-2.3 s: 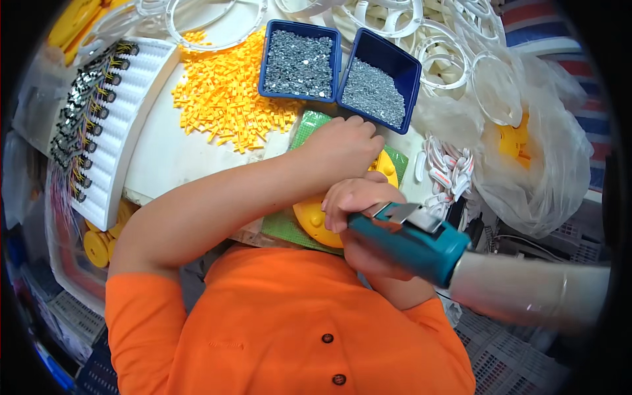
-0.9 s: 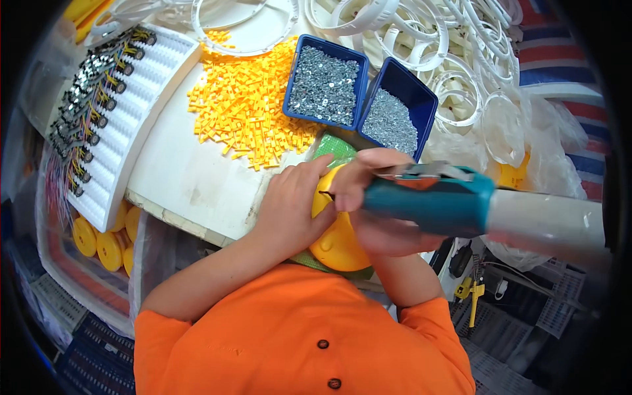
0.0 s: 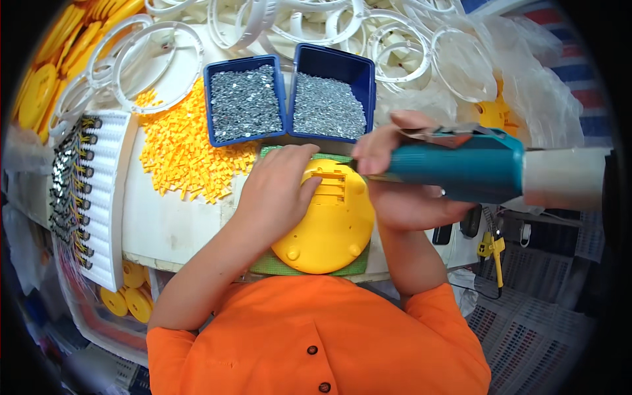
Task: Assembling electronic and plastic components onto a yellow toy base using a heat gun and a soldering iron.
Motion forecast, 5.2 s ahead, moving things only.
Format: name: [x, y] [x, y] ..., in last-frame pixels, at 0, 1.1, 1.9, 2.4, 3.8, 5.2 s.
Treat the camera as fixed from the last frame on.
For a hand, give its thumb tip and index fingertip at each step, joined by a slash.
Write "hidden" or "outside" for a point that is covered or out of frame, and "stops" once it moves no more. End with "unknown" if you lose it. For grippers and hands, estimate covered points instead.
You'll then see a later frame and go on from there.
teal electric screwdriver: [454, 166] [457, 229] [450, 286] [419, 295] [536, 145] [459, 132]
assembled round yellow toy: [324, 217] [313, 211] [316, 205] [316, 205] [333, 227] [222, 293]
left hand: [318, 182]/[315, 149] [369, 237]/[370, 209] [342, 262]/[351, 231] [337, 254]/[349, 226] [311, 270]/[314, 216] [204, 317]/[173, 280]
right hand: [485, 199]/[406, 103] [483, 255]/[439, 192] [464, 292]/[426, 240] [423, 309]/[383, 264] [558, 209]/[496, 85] [356, 271]/[392, 258]

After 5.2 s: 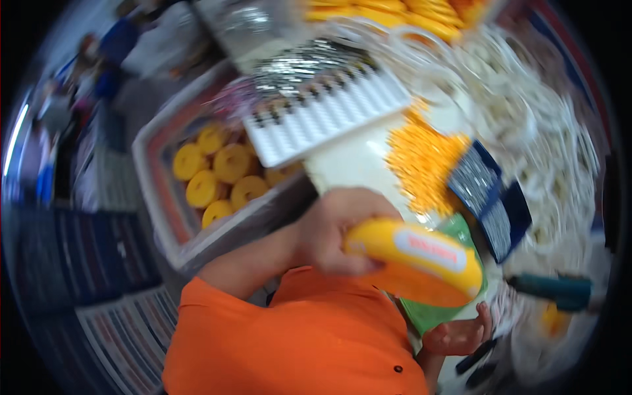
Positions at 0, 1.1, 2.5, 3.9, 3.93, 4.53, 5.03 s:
assembled round yellow toy: [415, 262] [308, 143] hidden hidden hidden hidden hidden
open yellow toy base: hidden hidden [429, 21] [481, 277] stops
left hand: [364, 266]/[381, 222] [319, 131]/[319, 129] [438, 37]/[433, 28] [476, 105]/[475, 105] [477, 102]/[475, 102] [433, 259]/[444, 259] [423, 277]/[455, 260]
right hand: [444, 324]/[477, 326] [370, 256]/[378, 244] [349, 227]/[350, 227] [443, 316]/[433, 330] [445, 317]/[436, 328] [438, 283]/[455, 271] [439, 280]/[447, 269]

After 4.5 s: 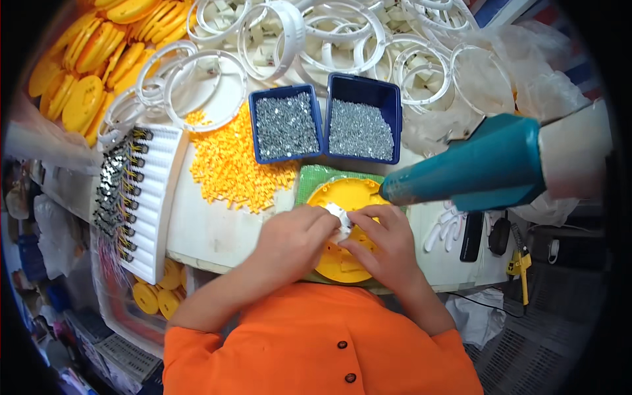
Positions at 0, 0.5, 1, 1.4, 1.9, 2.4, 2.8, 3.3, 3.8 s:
white square gearbox: [338, 221] [348, 230] [351, 231] [346, 231] stops
left hand: [320, 231]/[329, 224] [336, 245]/[349, 208] [346, 246]/[345, 200] [342, 247]/[339, 200] [346, 198]/[352, 171] [348, 133]/[343, 125] [328, 206]/[328, 202] [321, 223]/[332, 214] [351, 132]/[347, 125]
right hand: [350, 242]/[355, 220] [353, 235]/[350, 221] [367, 233]/[360, 220] [357, 238]/[351, 224] [382, 144]/[381, 133] [385, 182]/[387, 180] [357, 223]/[359, 219] [376, 137]/[378, 132] [378, 232]/[380, 228]

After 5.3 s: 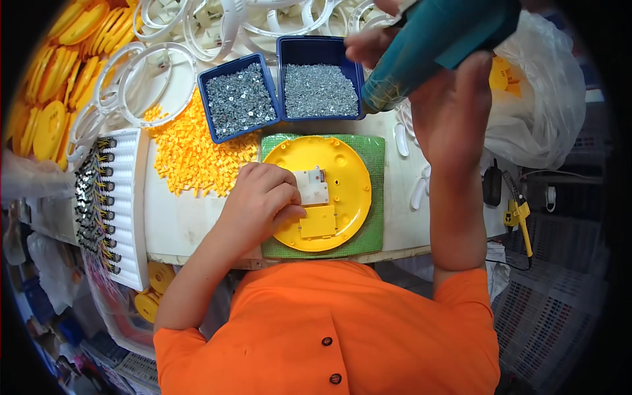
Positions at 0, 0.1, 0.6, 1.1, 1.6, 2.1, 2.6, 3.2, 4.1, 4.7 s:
teal electric screwdriver: [434, 41] [435, 46] [423, 202] [427, 187] [396, 144] [388, 137] [338, 152] [352, 218] [413, 85] [413, 85]
small speaker with wired circuit board: [113, 268] [113, 268] [113, 268] [113, 268] [113, 268] [113, 268] [113, 268] [113, 268] [109, 263] [153, 265]
left hand: [300, 216]/[293, 202] [299, 217]/[298, 195] [333, 205]/[328, 153] [332, 207]/[328, 154] [301, 240]/[306, 201] [303, 237]/[308, 199] [306, 238]/[307, 205] [311, 232]/[308, 202] [118, 259]/[113, 256] [163, 267]/[155, 262]
right hand: [481, 45]/[402, 3] [488, 50]/[389, 13] [459, 217]/[364, 163] [466, 196]/[360, 145] [452, 170]/[342, 114] [444, 160]/[332, 113] [399, 162]/[295, 136] [389, 222]/[314, 192] [415, 142]/[437, 108] [266, 236]/[249, 229]

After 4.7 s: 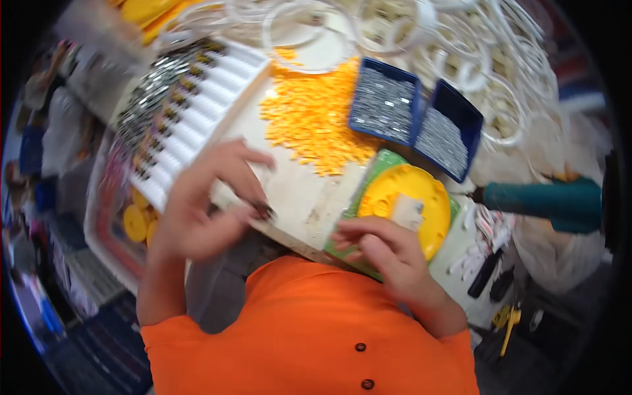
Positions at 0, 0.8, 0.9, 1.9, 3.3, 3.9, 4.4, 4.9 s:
teal electric screwdriver: [543, 201] [543, 201] [543, 201] [510, 238] [484, 212] [461, 211] [493, 253] [483, 251]
small speaker with wired circuit board: [263, 210] [382, 208] [382, 208] hidden [386, 207] stops
left hand: [242, 211]/[241, 203] [370, 161]/[381, 147] [373, 146]/[382, 133] [386, 216]/[391, 210] [373, 231]/[372, 219] [367, 233]/[367, 224] [381, 229]/[380, 217] [377, 243]/[386, 208]
right hand: [370, 239]/[348, 223] [381, 217]/[388, 205] [380, 217]/[387, 206] [527, 259]/[477, 180] [508, 239]/[454, 164] [470, 210]/[405, 174] [508, 278]/[453, 199] [503, 274]/[446, 198]

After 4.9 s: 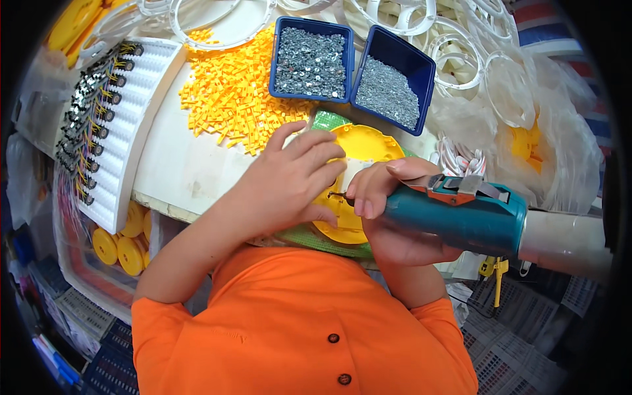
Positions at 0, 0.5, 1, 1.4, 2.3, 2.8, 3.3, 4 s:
teal electric screwdriver: [452, 214] [437, 207] [432, 207] [536, 134] stops
yellow soldering iron: [500, 275] [500, 275] [500, 275] [500, 275] [500, 275] [502, 306] [409, 268] [398, 259]
left hand: [330, 216]/[332, 176] [313, 227]/[327, 177] [311, 220]/[321, 171] [287, 178]/[288, 163] [254, 179]/[263, 179] [264, 178]/[276, 174] [308, 193]/[307, 185] [319, 207]/[319, 204]
right hand: [482, 237]/[394, 154] [463, 234]/[380, 156] [459, 229]/[374, 153] [534, 212]/[527, 147] [482, 273]/[477, 268] [497, 305]/[498, 304] [381, 278]/[403, 262] [392, 277]/[414, 258]

